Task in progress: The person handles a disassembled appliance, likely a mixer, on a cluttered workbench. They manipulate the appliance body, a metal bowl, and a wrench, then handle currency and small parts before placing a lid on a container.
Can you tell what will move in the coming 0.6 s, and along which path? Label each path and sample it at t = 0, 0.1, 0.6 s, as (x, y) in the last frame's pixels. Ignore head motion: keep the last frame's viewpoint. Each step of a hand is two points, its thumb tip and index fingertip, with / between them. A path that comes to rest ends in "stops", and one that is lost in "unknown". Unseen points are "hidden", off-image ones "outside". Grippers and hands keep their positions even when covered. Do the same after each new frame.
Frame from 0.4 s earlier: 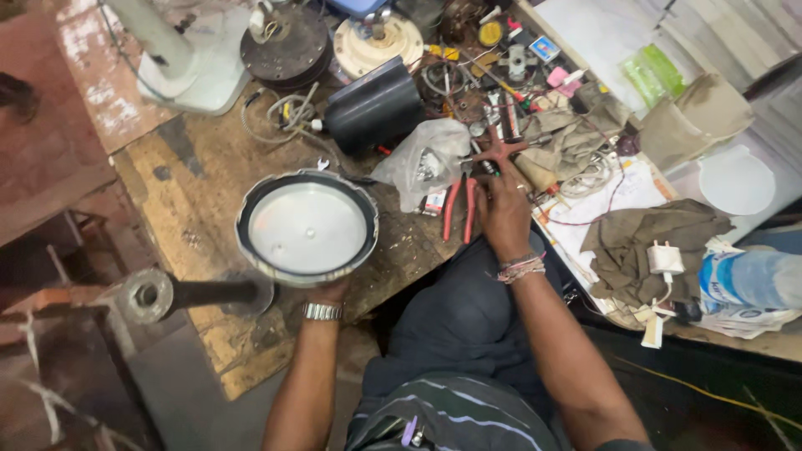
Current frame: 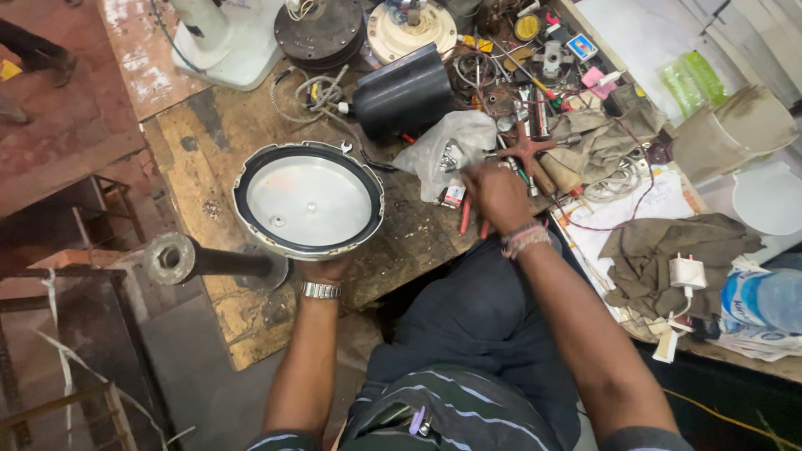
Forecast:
round metal cooker lid with black gasket: (309, 202) (304, 203) (334, 216)
left hand: (298, 215)/(324, 196) (293, 217)/(319, 197) (332, 220)/(342, 199)
right hand: (463, 174)/(466, 166) (454, 149)/(461, 150) (441, 242)/(440, 228)

